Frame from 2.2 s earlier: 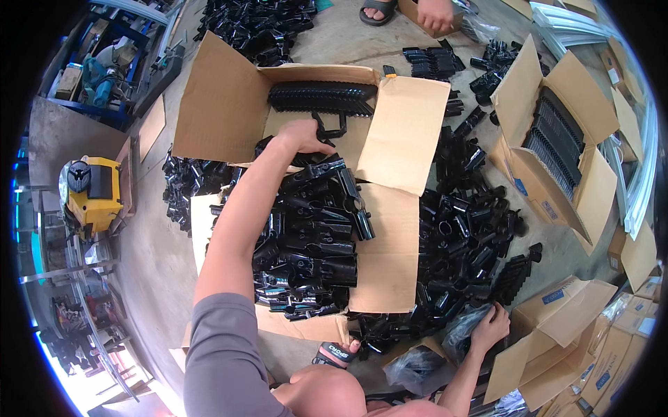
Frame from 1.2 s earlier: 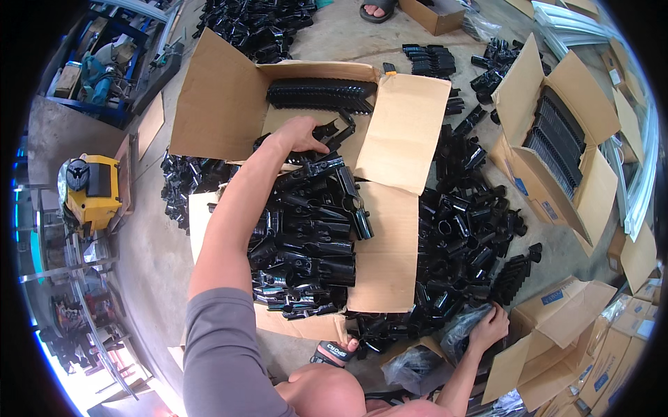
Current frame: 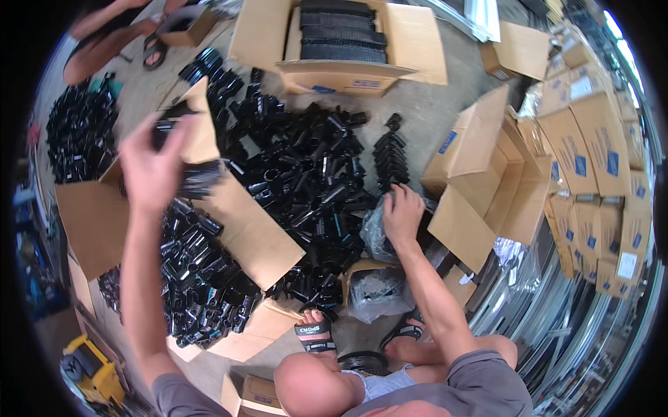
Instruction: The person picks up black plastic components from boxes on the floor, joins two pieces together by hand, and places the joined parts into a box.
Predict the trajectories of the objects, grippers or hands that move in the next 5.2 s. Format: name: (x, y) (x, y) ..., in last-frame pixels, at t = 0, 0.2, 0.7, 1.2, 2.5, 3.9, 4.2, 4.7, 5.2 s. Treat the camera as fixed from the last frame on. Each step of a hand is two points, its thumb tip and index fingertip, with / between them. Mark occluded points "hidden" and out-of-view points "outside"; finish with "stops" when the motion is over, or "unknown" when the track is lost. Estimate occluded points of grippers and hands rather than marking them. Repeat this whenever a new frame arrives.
black jointed pipe clamp: (172, 125) (375, 126) (402, 138) (495, 270) (453, 381) (460, 363) (457, 367) (452, 362) (429, 357)
left hand: (189, 113)/(188, 113) (399, 134)/(366, 123) (424, 145)/(392, 143) (519, 255)/(495, 261) (444, 396)/(451, 358) (461, 385)/(459, 349) (459, 389)/(459, 358) (458, 390)/(453, 358) (447, 377)/(439, 346)
right hand: (389, 197)/(395, 187) (376, 245)/(379, 223) (452, 267)/(454, 246) (505, 306)/(497, 263) (497, 365)/(510, 370) (503, 353)/(515, 355) (501, 353)/(511, 354) (492, 348)/(501, 346) (487, 252)/(479, 239)

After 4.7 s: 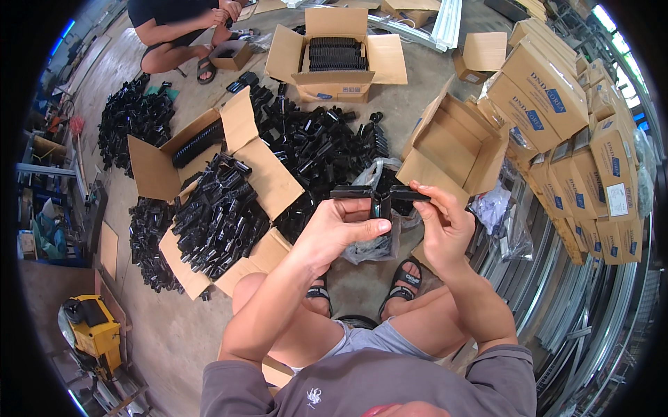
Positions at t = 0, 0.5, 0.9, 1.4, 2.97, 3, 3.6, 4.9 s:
black jointed pipe clamp: (379, 199) (346, 166) (359, 147) (353, 151) (364, 198) (366, 197) (362, 205) (335, 144)
left hand: (389, 226)/(388, 210) (361, 184)/(362, 177) (377, 169)/(369, 166) (367, 171)/(348, 155) (372, 209)/(357, 186) (372, 209)/(356, 186) (364, 214)/(353, 192) (318, 150)/(326, 154)
right hand: (420, 201)/(420, 188) (433, 170)/(427, 164) (393, 195)/(395, 193) (396, 205)/(400, 200) (387, 209)/(383, 200) (386, 209)/(382, 200) (378, 213)/(374, 203) (384, 247)/(384, 245)

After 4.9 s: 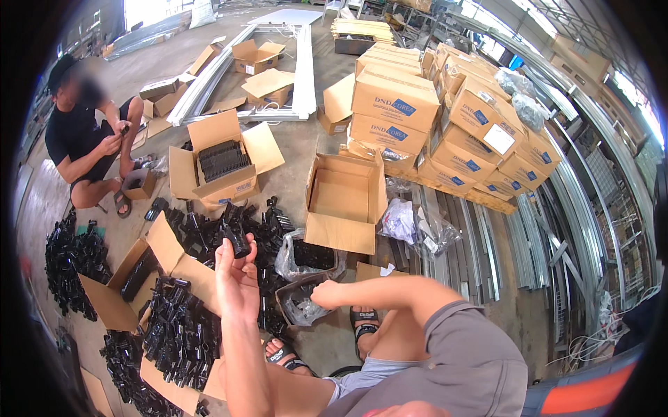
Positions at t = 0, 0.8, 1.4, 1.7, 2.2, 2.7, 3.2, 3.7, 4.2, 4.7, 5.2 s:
black jointed pipe clamp: (235, 232) (228, 235) (232, 236) (229, 239) (229, 238) (245, 237) (275, 232) (278, 231) (288, 235) stops
left hand: (225, 241)/(232, 242) (217, 241)/(226, 235) (221, 240)/(229, 237) (216, 244)/(228, 236) (217, 242)/(229, 234) (235, 239)/(240, 239) (272, 247)/(266, 241) (285, 249)/(270, 242) (295, 251)/(281, 243) stops
right hand: (325, 303)/(325, 301) (295, 308)/(295, 302) (291, 317)/(291, 313) (289, 318)/(289, 315) (294, 315)/(293, 313) (299, 246)/(294, 243) (295, 230)/(292, 223) (292, 237)/(290, 230) (300, 237)/(298, 232) stops

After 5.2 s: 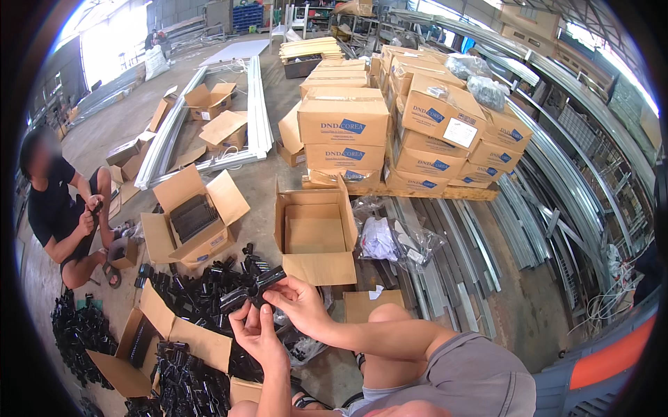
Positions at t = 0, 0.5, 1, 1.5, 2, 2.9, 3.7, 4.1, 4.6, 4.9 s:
black jointed pipe clamp: (254, 292) (255, 292) (254, 293) (256, 292) (259, 291) (271, 298) (168, 317) (174, 314) (211, 306) (206, 304)
left hand: (266, 307)/(252, 303) (266, 308)/(252, 304) (265, 308)/(250, 305) (268, 309)/(253, 307) (272, 308)/(256, 304) (288, 311)/(275, 294) (164, 316)/(159, 298) (181, 309)/(173, 300) (210, 300)/(208, 295) (203, 298)/(206, 293)
right hand: (267, 295)/(263, 287) (271, 296)/(266, 287) (269, 297)/(264, 289) (272, 295)/(268, 290) (275, 295)/(272, 284) (288, 286)/(286, 272) (278, 319)/(275, 310) (299, 340)/(301, 334) (294, 317)/(299, 312) (333, 233)/(338, 232)

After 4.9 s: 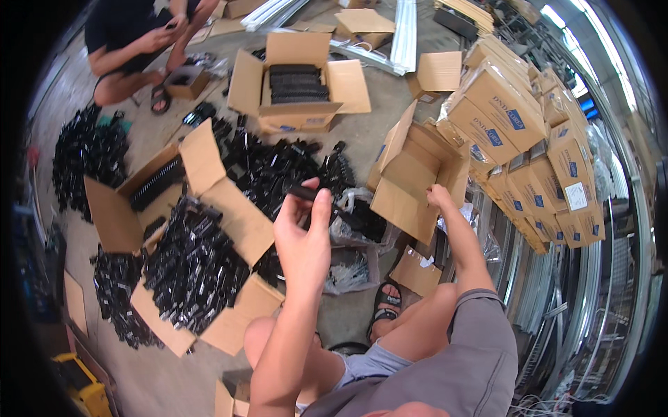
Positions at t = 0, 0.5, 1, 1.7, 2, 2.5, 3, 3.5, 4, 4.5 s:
black jointed pipe clamp: (315, 199) (341, 200) (349, 203) (365, 207) (382, 209) (403, 236) (408, 236) (391, 251) (378, 255) (386, 258)
black clamp half: hidden (399, 197) (388, 177) (411, 169) (426, 176) (415, 243) (417, 243) (399, 256) (382, 255) (390, 258)
left hand: (323, 192)/(317, 184) (352, 198)/(343, 190) (361, 203)/(351, 195) (377, 211)/(368, 197) (394, 214)/(386, 196) (410, 245)/(394, 253) (408, 248)/(403, 234) (394, 258)/(378, 228) (384, 260)/(371, 236) (390, 266)/(383, 260)
right hand: (423, 186)/(425, 188) (397, 190)/(397, 192) (384, 182)/(390, 193) (405, 175)/(415, 172) (422, 187)/(429, 165) (416, 261)/(422, 234) (419, 263)/(428, 237) (400, 279)/(412, 244) (409, 248)/(414, 211) (403, 254)/(403, 238)

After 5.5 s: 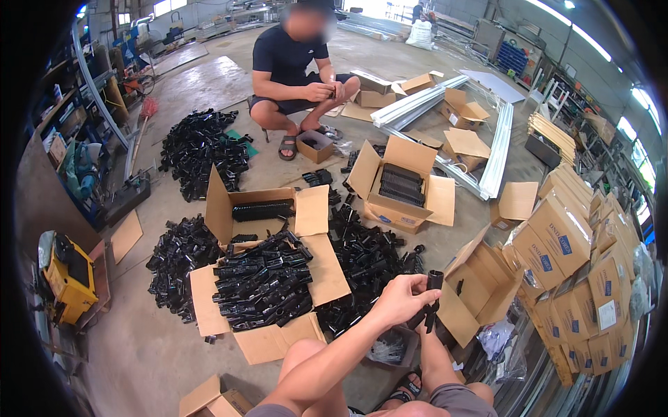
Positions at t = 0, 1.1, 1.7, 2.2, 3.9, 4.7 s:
black jointed pipe clamp: (432, 295) (439, 313) (446, 312) (438, 313) (394, 280) (415, 285)
black clamp half: (435, 295) (442, 316) (449, 313) (443, 313) (396, 280) (417, 287)
left hand: (440, 292)/(421, 299) (444, 315)/(446, 302) (449, 317)/(452, 308) (436, 322)/(436, 303) (393, 268)/(395, 274) (412, 279)/(412, 277)
right hand: (417, 309)/(417, 308) (456, 316)/(460, 309) (454, 320)/(459, 315) (438, 312)/(438, 312) (370, 348)/(372, 345) (422, 296)/(419, 292)

